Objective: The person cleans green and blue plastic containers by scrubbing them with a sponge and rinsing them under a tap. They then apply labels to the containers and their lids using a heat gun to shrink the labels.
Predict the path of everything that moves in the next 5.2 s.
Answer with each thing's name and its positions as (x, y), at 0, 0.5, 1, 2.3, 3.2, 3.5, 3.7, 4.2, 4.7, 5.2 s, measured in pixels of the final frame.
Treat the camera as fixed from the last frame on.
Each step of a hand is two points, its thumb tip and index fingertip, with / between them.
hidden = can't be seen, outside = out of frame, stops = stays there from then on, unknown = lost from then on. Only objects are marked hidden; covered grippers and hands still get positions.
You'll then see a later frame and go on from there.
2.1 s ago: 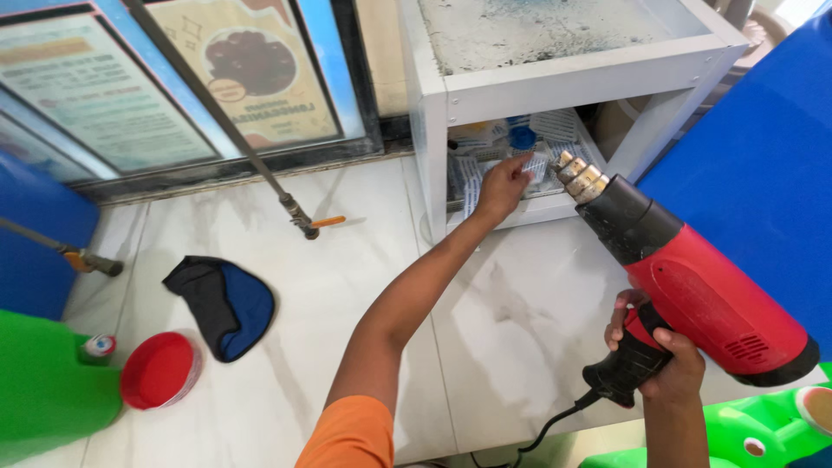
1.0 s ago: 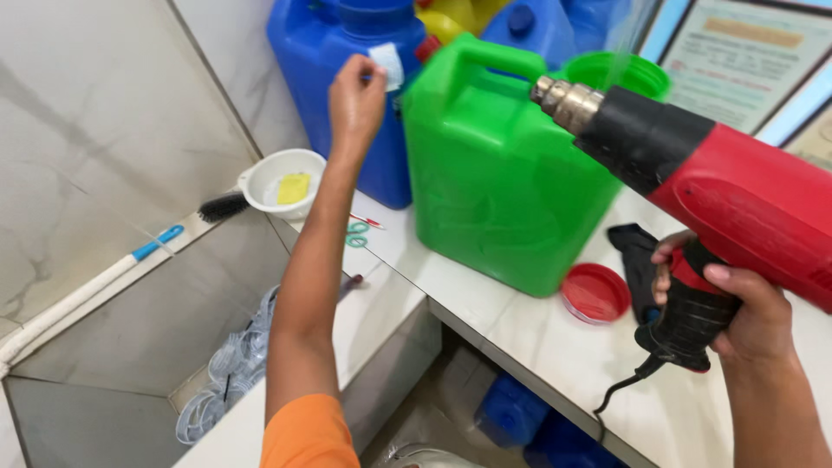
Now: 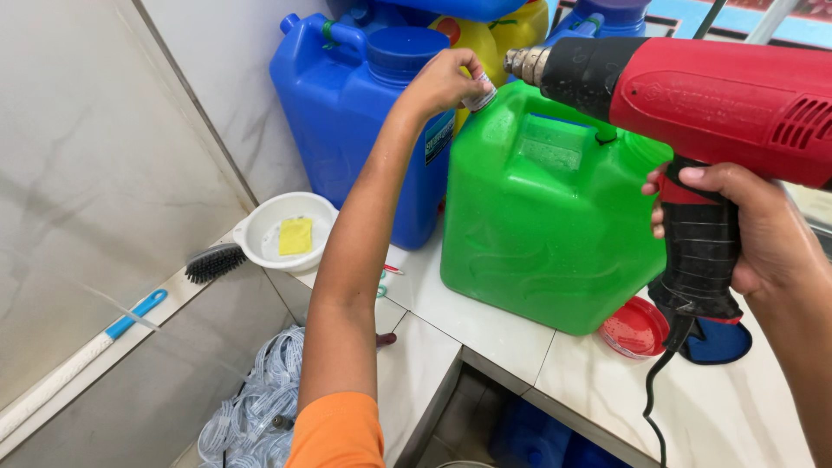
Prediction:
red and black heat gun: (695, 110) (691, 88) (664, 74) outside hidden hidden hidden hidden hidden hidden
left hand: (493, 89)/(477, 86) (479, 104)/(480, 64) (481, 115)/(472, 56) (599, 277)/(633, 273) (757, 325)/(765, 328) (692, 350)/(703, 350) (592, 381)/(600, 368) outside outside outside
right hand: (690, 177)/(665, 160) (682, 161)/(667, 149) (642, 135)/(647, 129) outside unknown

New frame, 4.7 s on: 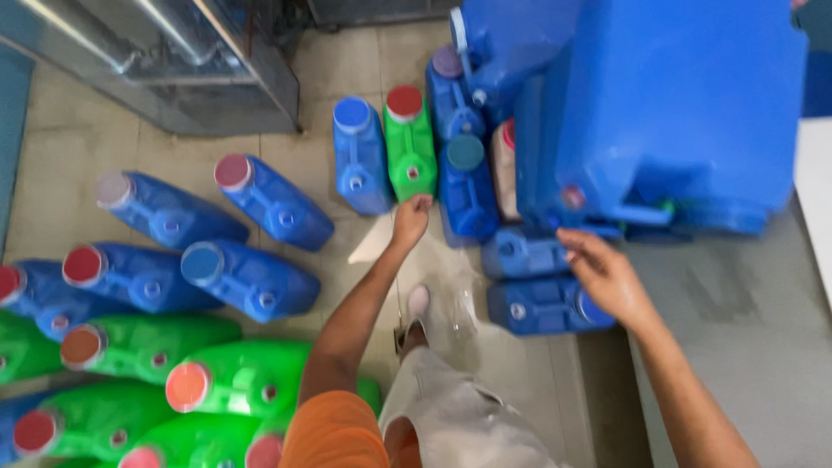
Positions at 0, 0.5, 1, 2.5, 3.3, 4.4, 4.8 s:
green plastic water container: (411, 151) (411, 150) (411, 186) outside outside stops
large red screw lid: (404, 103) (404, 101) (408, 143) outside outside outside outside
left hand: (427, 199)/(433, 194) (417, 157)/(403, 146) (422, 181)/(411, 180) outside outside outside outside
right hand: (566, 260)/(557, 239) (465, 194)/(461, 181) (470, 207)/(465, 196) outside outside outside outside

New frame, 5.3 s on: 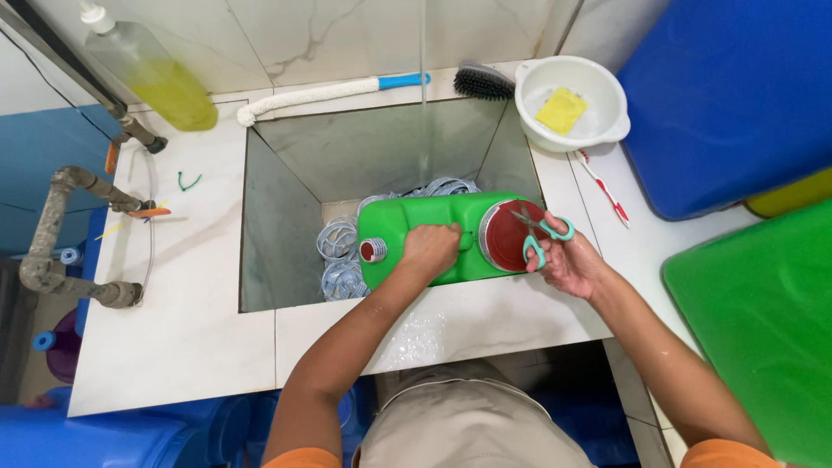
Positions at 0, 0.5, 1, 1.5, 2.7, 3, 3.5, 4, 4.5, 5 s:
green plastic water container: (442, 238) (438, 239) (447, 238) (445, 241) (440, 230) (430, 210) (429, 199) (414, 211) (387, 224) (396, 205)
large red screw lid: (514, 235) (512, 235) (521, 233) (524, 238) (514, 226) (501, 157) (493, 132) (452, 144) (392, 162) (385, 121)
teal-handled scissors: (539, 234) (518, 214) (526, 181) (494, 191) (413, 140) (424, 141) (456, 139) (542, 177) (529, 164) (595, 206)
left hand: (446, 242)/(448, 238) (452, 240)/(452, 237) (455, 238)/(456, 234) (455, 243)/(456, 240) (444, 225)/(442, 224) (430, 191)/(429, 192) (449, 173)/(449, 172) (399, 183)/(395, 177) (353, 207)/(345, 199) (375, 159)/(356, 160)
right hand: (550, 212)/(537, 240) (533, 188)/(506, 213) (517, 180)/(521, 182) (503, 204)/(503, 194) (428, 156)/(423, 143) (446, 157)/(452, 142) (463, 163)/(472, 152) (549, 196)/(560, 182) (533, 179)/(545, 175) (443, 93)/(436, 102)

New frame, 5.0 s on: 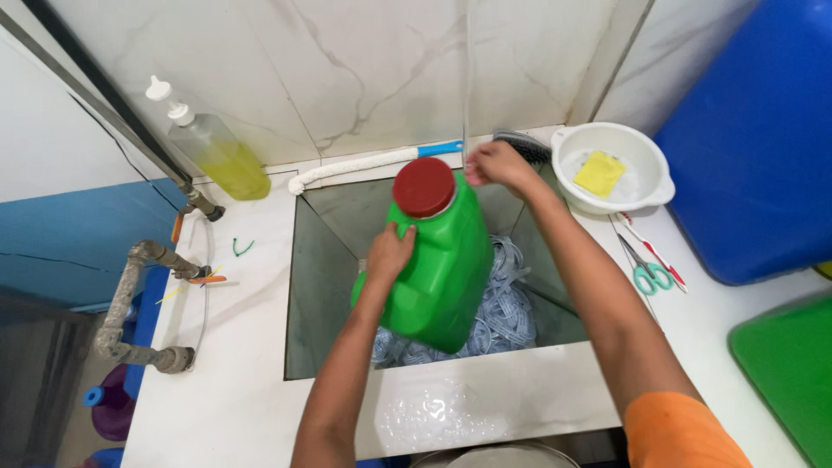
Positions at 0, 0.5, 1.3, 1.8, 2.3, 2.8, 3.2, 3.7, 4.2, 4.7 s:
green plastic water container: (435, 266) (457, 263) (471, 275) (484, 273) (471, 274) (491, 303) stops
large red screw lid: (424, 186) (507, 182) (549, 252) (561, 260) (567, 270) (553, 226) (516, 215) (465, 181) (471, 190) (485, 191)
left hand: (414, 222)/(396, 223) (473, 230)/(459, 221) (486, 251)/(480, 250) (495, 264)/(493, 260) (476, 270)/(476, 265) (538, 253)/(531, 233) (496, 171)/(503, 184) (496, 181)/(477, 188) (469, 157)/(478, 154) (496, 184)/(492, 180)
right hand: (480, 160)/(473, 168) (471, 183)/(510, 160) (506, 235)/(517, 229) (528, 276)/(533, 227) (578, 305)/(545, 259) (573, 192)/(534, 201) (534, 198)/(506, 193) (487, 156)/(464, 161) (452, 138)/(444, 150) (486, 195)/(486, 177)

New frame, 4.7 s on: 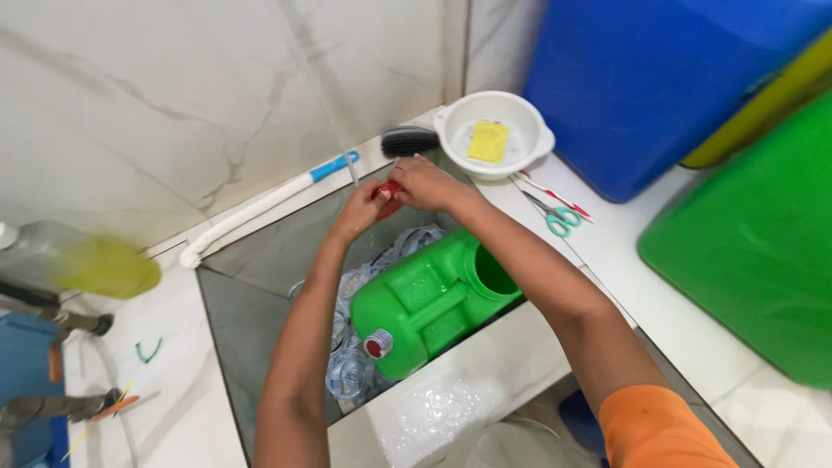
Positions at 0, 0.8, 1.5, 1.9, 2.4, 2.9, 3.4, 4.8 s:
green plastic water container: (429, 303) (394, 273) (393, 268) (379, 277) (353, 277) (338, 302) (341, 304) (350, 299)
large red screw lid: (387, 199) (566, 228) stops
yellow sponge: (487, 140) (481, 139) (379, 222) (381, 183) (336, 308) (389, 278) (402, 264) (367, 223)
left hand: (399, 184)/(394, 181) (397, 264)/(375, 255) (403, 248)/(380, 252) (382, 265)/(358, 271) (311, 279)/(306, 299) (275, 313)/(285, 332) (270, 319)/(291, 331) (334, 300)/(318, 290)
right hand: (394, 198)/(387, 180) (471, 146)/(486, 127) (380, 214)/(378, 206) (371, 188)/(373, 190) (353, 316)/(341, 308) (383, 276)/(380, 268) (383, 263)/(390, 250) (360, 226)/(359, 232)

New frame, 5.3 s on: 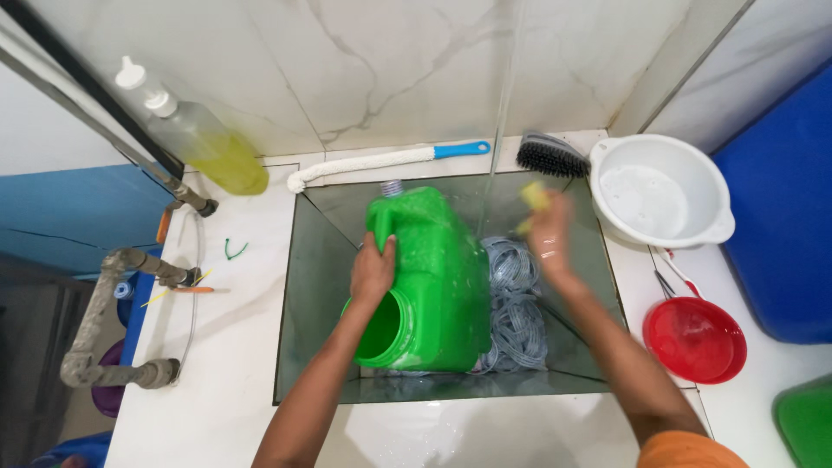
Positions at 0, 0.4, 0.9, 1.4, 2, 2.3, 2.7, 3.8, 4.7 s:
green plastic water container: (422, 283) (436, 281) (455, 278) (462, 282) (436, 277) (438, 279) (478, 270) (479, 271) (495, 336)
yellow sponge: (534, 200) (642, 194) stops
left hand: (393, 238)/(376, 239) (434, 242)/(424, 224) (465, 229)/(458, 196) (462, 206)/(437, 203) (402, 255)/(383, 252) (405, 259)/(383, 248) (479, 210)/(478, 190) (495, 196)/(477, 194) (485, 161)/(504, 171)
right hand: (541, 208)/(548, 189) (512, 171)/(506, 175) (479, 162)/(476, 176) (478, 160)/(473, 169) (479, 159)/(474, 173) (480, 161)/(476, 177) (482, 152)/(471, 163) (467, 135)/(462, 153) (449, 143)/(445, 148)

